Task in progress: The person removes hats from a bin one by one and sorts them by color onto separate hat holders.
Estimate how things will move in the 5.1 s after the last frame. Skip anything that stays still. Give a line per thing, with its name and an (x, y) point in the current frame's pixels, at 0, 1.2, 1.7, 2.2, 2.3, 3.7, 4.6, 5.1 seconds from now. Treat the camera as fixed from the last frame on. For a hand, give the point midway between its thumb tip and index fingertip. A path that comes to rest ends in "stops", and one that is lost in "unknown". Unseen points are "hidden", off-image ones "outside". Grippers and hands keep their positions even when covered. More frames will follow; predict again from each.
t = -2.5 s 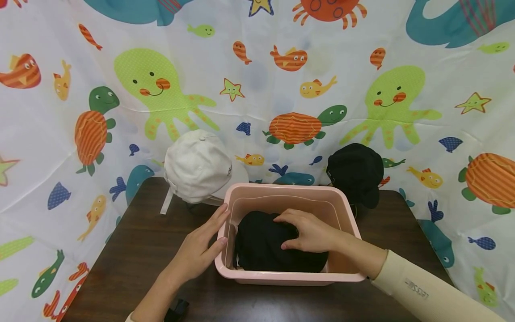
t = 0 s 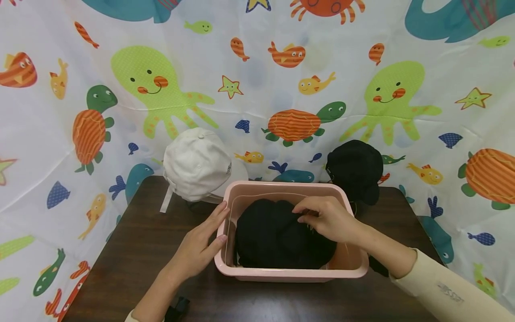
black baseball cap: (283, 235) (290, 212) (306, 191) (322, 182) (327, 179) (368, 154) (368, 161) (366, 164)
right hand: (294, 218) (308, 192) (326, 176) (349, 165) (355, 162) (396, 133) (390, 141) (388, 144)

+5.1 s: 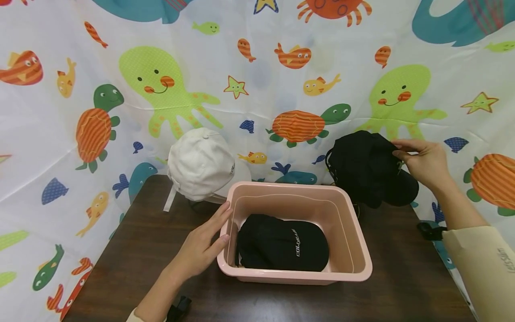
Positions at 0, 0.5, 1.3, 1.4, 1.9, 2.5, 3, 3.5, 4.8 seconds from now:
black baseball cap: (371, 166) (368, 169) (363, 173) stops
right hand: (392, 147) (390, 151) (385, 154) (385, 155) (389, 152) (385, 150) (374, 157) (355, 172) (303, 206)

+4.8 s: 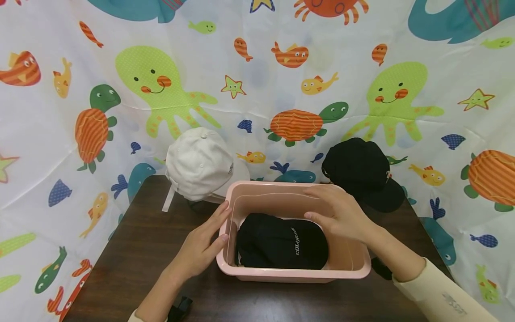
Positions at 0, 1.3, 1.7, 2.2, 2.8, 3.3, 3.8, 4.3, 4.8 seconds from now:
right hand: (301, 205) (275, 227) (272, 234) (273, 236) (275, 238) (277, 234) (280, 230) (285, 225) (290, 219)

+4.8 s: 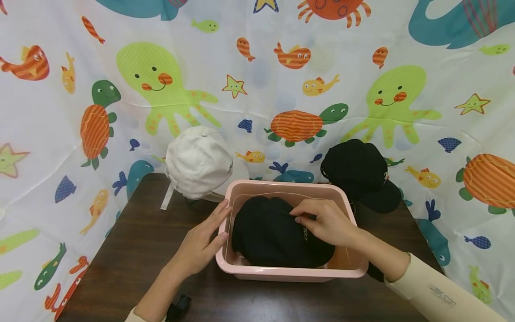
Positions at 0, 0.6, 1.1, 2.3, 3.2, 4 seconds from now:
black baseball cap: (282, 233) (285, 227) (290, 215) (328, 179) (362, 160) (370, 158)
right hand: (290, 219) (298, 209) (308, 198) (355, 159) (396, 137) (399, 133)

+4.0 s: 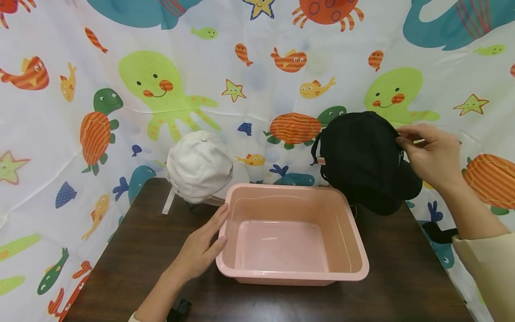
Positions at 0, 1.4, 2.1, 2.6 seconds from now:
black baseball cap: (367, 157) (366, 168) (361, 173) (360, 174)
right hand: (395, 133) (390, 149) (385, 158) (384, 162)

